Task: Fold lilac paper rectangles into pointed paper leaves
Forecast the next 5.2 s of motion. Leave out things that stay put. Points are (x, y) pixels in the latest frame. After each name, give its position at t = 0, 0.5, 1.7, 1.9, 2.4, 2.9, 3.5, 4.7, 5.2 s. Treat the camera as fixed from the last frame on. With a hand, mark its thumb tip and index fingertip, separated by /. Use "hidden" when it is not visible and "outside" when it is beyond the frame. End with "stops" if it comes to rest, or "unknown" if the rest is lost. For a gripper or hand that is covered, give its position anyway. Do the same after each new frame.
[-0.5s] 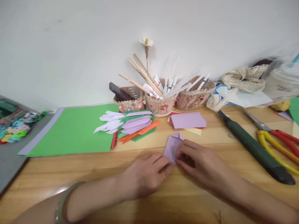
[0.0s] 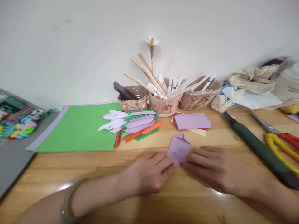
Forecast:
lilac paper leaf: (178, 149) (175, 145) (185, 176) (185, 177) (184, 177) (184, 178) (184, 177) (174, 154) (173, 154)
left hand: (170, 171)/(171, 167) (163, 161)/(165, 158) (165, 166)/(172, 162) (165, 165)/(171, 162) (165, 164)/(173, 159) (165, 165)/(173, 159) (167, 166)/(174, 160) (161, 159)/(163, 157) (162, 157)/(163, 161)
right hand: (189, 166)/(183, 168) (190, 166)/(174, 161) (183, 153)/(180, 156) (183, 155)/(176, 156) (186, 164)/(177, 159) (187, 165)/(178, 161) (186, 161)/(178, 160) (190, 155)/(187, 158) (190, 157)/(188, 163)

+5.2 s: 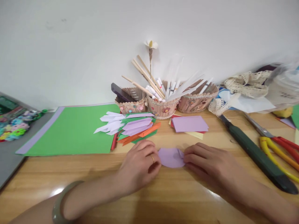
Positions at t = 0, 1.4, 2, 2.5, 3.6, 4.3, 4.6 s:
lilac paper leaf: (171, 157) (170, 156) (169, 156) (171, 156) (168, 163) (172, 158) (172, 157)
left hand: (161, 160)/(161, 165) (160, 159)/(159, 162) (158, 158)/(157, 162) (162, 163)/(166, 162) (158, 161)/(160, 152) (165, 169)/(163, 166) (161, 165)/(160, 163)
right hand: (188, 161)/(186, 167) (184, 159)/(187, 165) (186, 161)/(181, 166) (190, 169)/(180, 169) (189, 209)/(170, 211) (185, 160)/(178, 156) (183, 160)/(177, 153)

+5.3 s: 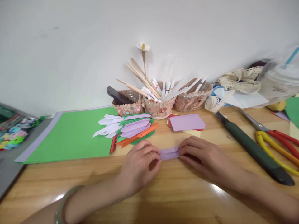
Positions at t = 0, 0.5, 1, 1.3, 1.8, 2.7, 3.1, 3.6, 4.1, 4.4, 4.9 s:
lilac paper leaf: (170, 154) (169, 153) (168, 153) (169, 153) (167, 154) (170, 152) (169, 155) (167, 160) (166, 159) (171, 158) (170, 158)
left hand: (161, 158)/(162, 162) (159, 156)/(160, 162) (157, 157)/(158, 159) (159, 155)/(168, 155) (158, 167)/(167, 160) (156, 166)/(165, 160) (159, 170)/(166, 164) (165, 164)/(164, 167) (157, 159)/(158, 161) (161, 160)/(169, 156) (157, 162)/(158, 163)
right hand: (181, 154)/(180, 159) (179, 151)/(179, 156) (180, 151)/(180, 156) (184, 155)/(174, 152) (184, 165)/(168, 155) (195, 189)/(176, 152) (184, 161)/(173, 155) (177, 161)/(175, 163) (175, 152)/(176, 157) (174, 152)/(178, 153) (181, 148)/(184, 151)

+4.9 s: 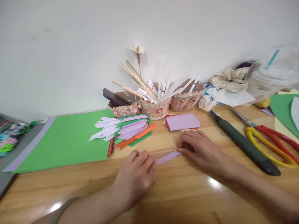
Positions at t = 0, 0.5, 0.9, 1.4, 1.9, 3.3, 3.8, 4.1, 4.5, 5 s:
lilac paper leaf: (168, 157) (166, 167) (168, 161) (167, 160) (164, 152) (135, 118) stops
lilac paper rectangle: (183, 121) (183, 121) (183, 121) (183, 121) (183, 121) (168, 161) (163, 158) (163, 155) (166, 159) (167, 159)
left hand: (156, 162)/(157, 163) (163, 168)/(161, 171) (149, 160)/(157, 166) (153, 163)/(152, 170) (144, 149)/(147, 153) (168, 174)/(165, 155) (153, 164)/(157, 170) (154, 158)/(157, 165) (153, 158)/(157, 161) (150, 159)/(151, 159)
right hand: (179, 147)/(181, 149) (169, 169)/(168, 171) (185, 159)/(180, 166) (187, 158)/(187, 167) (185, 150)/(175, 151) unknown

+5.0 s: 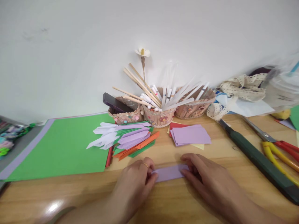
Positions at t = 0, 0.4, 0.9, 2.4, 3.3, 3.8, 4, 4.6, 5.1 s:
lilac paper rectangle: (170, 173) (170, 173) (170, 172) (171, 172) (169, 173) (169, 173) (169, 173) (164, 167) (172, 166)
left hand: (151, 173)/(152, 174) (151, 172)/(151, 175) (151, 170)/(153, 174) (158, 189)/(158, 177) (151, 189)/(152, 178) (150, 190)/(152, 178) (151, 191)/(152, 178) (158, 191)/(169, 176) (162, 187)/(164, 182)
right hand: (186, 167)/(182, 163) (186, 166)/(184, 165) (185, 166)/(186, 167) (219, 198)/(189, 176) (217, 191)/(184, 178) (189, 172)/(180, 161) (186, 170)/(179, 167) (183, 197)/(166, 191) (179, 189)/(174, 191)

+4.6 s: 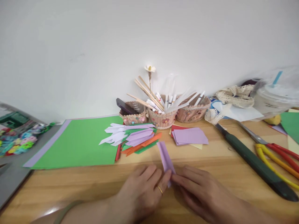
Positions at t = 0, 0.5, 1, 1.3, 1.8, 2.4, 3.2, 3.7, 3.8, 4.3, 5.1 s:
lilac paper rectangle: (166, 161) (173, 161) (177, 165) (175, 163) (175, 163) (176, 163) (169, 152) (166, 167) (168, 164) (181, 183) (178, 170)
left hand: (160, 182)/(171, 170) (164, 179)/(166, 176) (164, 186)/(166, 185) (164, 192)/(165, 191) (163, 190)/(168, 185) (164, 187)/(168, 185) (160, 171)/(158, 172) (156, 167)/(158, 162) (158, 169)/(159, 165) (162, 173)/(167, 170) (160, 161)/(163, 159)
right hand: (182, 185)/(168, 180) (179, 179)/(175, 182) (177, 181)/(176, 187) (177, 175)/(178, 183) (178, 175)/(179, 183) (178, 175)/(177, 181) (185, 189)/(169, 187) (175, 205)/(160, 188) (175, 203)/(161, 185) (178, 161)/(177, 163) (174, 150)/(170, 152)

